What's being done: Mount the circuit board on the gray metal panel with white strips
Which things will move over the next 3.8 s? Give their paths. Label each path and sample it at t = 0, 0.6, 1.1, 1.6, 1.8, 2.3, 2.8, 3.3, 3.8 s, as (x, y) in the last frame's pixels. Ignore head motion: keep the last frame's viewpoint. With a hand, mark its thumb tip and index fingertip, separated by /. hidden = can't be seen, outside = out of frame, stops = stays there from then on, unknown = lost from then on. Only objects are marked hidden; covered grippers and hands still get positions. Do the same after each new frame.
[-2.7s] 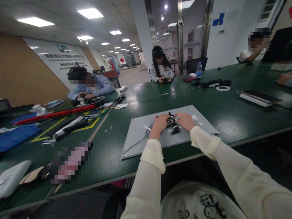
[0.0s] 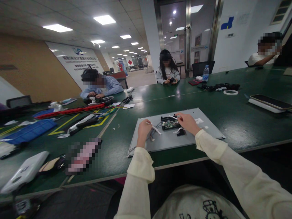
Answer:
gray metal panel: (176, 133) (176, 133) (176, 133) (176, 133) (176, 133) (175, 133) (179, 123) (200, 117) (219, 115)
right hand: (178, 118)/(175, 116) (159, 132)/(155, 132) (157, 141)/(157, 139) (157, 154)/(155, 140) (158, 153)/(155, 140) (159, 152)/(154, 141) (159, 134)/(156, 126) (173, 115)/(176, 110) (188, 109)/(193, 104)

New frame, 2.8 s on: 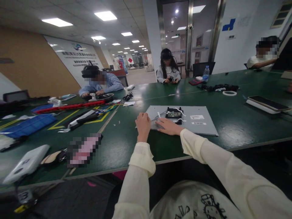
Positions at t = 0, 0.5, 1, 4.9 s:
gray metal panel: (179, 120) (199, 115) (217, 114) (226, 110)
circuit board in black frame with cable: (174, 114) (174, 114) (174, 114) (213, 103)
left hand: (148, 117)/(149, 116) (150, 120)/(152, 119) (152, 121)/(153, 121) (157, 122)/(158, 122)
right hand: (159, 131)/(156, 123) (173, 113)/(176, 109) (188, 107)/(193, 103) (220, 102)/(222, 99)

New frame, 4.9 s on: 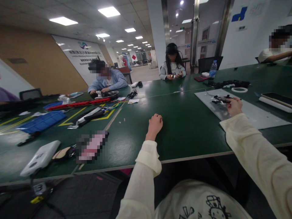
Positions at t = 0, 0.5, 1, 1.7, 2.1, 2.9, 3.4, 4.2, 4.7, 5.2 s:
circuit board in black frame with cable: (222, 100) (223, 92) (176, 115) (172, 120) stops
white strip: (224, 101) (224, 101) (224, 101) (224, 101) (174, 114) (170, 108) (159, 124) stops
white strip: (177, 127) (177, 127) (177, 127) (177, 127) (177, 127) (177, 127) (177, 127) (177, 127) (174, 127) (171, 115)
left hand: (161, 119)/(163, 120) (161, 119)/(162, 119) (158, 112)/(159, 109) (170, 120)/(170, 118) (171, 120)/(170, 118) (172, 120)/(172, 118) (170, 123)/(172, 119) (172, 120)/(171, 118) (172, 120)/(171, 119) (170, 117)/(171, 116)
right hand: (229, 99)/(231, 95) (227, 95)/(232, 91) (181, 112)/(180, 107) (177, 117)/(177, 111) (178, 117)/(178, 112) (176, 106)/(173, 103) (166, 127)/(158, 126) (178, 120)/(181, 124) (176, 128)/(181, 128) (175, 116)/(176, 118)

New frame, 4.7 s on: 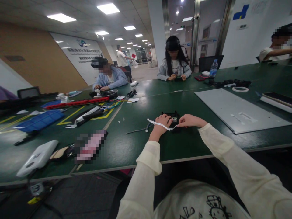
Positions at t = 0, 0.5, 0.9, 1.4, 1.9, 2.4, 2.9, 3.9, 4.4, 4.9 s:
gray metal panel: (238, 108) (238, 108) (238, 108) (238, 108) (238, 108) (238, 108) (235, 105) (233, 107) (215, 108) (196, 115)
circuit board in black frame with cable: (172, 120) (172, 120) (170, 120) (170, 120) (170, 120) (170, 120) (168, 119) (172, 121) (169, 114) (172, 108)
white strip: (159, 124) (159, 124) (155, 122) (156, 125) (156, 123) (156, 121) (150, 119) (158, 121) (155, 118) (155, 111)
white strip: (174, 127) (171, 114) (170, 115) (169, 116) (161, 115) (153, 129) (149, 127) (156, 128) (153, 127) (154, 121)
left hand: (172, 119)/(171, 118) (171, 117)/(171, 115) (167, 111)/(167, 109) (166, 113)/(166, 109) (163, 114)/(163, 112) (166, 115)/(166, 116) (165, 115)/(162, 110) (174, 125)/(171, 117) (172, 120)/(169, 112) (174, 113)/(171, 104)
right hand: (176, 127)/(181, 128) (175, 116)/(177, 117) (173, 117)/(174, 118) (173, 119)/(172, 120) (166, 121)/(166, 123) (157, 128)/(162, 130) (202, 104)/(206, 100) (201, 107)/(201, 104) (189, 113)/(188, 109) (177, 131)/(172, 125)

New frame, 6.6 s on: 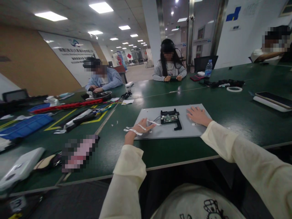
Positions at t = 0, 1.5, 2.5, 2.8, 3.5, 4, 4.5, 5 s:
white strip: (141, 127) (138, 140) (147, 134) (150, 132) (144, 137) (139, 134) (145, 132) (149, 127)
white strip: (134, 131) (140, 150) (147, 146) (150, 144) (144, 149) (143, 145) (146, 140) (149, 137)
left hand: (153, 125)/(148, 118) (146, 132)/(144, 130) (156, 129)/(157, 125) (159, 128)/(159, 128) (154, 131)/(156, 132) (150, 124)/(150, 121) (156, 129)/(151, 119) (161, 122)/(157, 113)
right hand: (188, 114)/(187, 110) (173, 126)/(170, 111) (174, 126)/(170, 112) (174, 127)/(170, 114) (174, 126)/(170, 115) (174, 126)/(171, 117) (174, 126)/(170, 116) (175, 112)/(172, 109)

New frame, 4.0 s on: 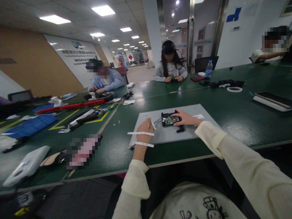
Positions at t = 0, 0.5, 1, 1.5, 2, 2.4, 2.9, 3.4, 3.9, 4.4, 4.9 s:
white strip: (141, 133) (146, 131) (150, 126) (163, 113) (172, 108) (174, 111) (176, 115) (177, 115) (176, 114) (174, 114) (174, 114)
white strip: (145, 144) (147, 139) (151, 137) (164, 122) (159, 123) (161, 125) (162, 124) (162, 123) (162, 124) (162, 126) (168, 117)
left hand: (151, 124)/(152, 120) (157, 128)/(152, 119) (162, 121)/(158, 113) (168, 108)/(168, 106) (161, 109)/(163, 105) (167, 112)/(169, 107) (172, 115)/(174, 113) (172, 115)/(174, 113) (171, 115)/(173, 113) (166, 110)/(168, 109) (168, 108)/(169, 106)
right hand: (174, 126)/(171, 117) (174, 126)/(171, 116) (175, 112)/(172, 109) (172, 115)/(174, 120) (177, 110)/(176, 113) (179, 114)/(179, 117) (181, 116)/(182, 121) (181, 117)/(183, 119) (183, 117)/(186, 119) (169, 122)/(171, 129) (175, 117)/(177, 121)

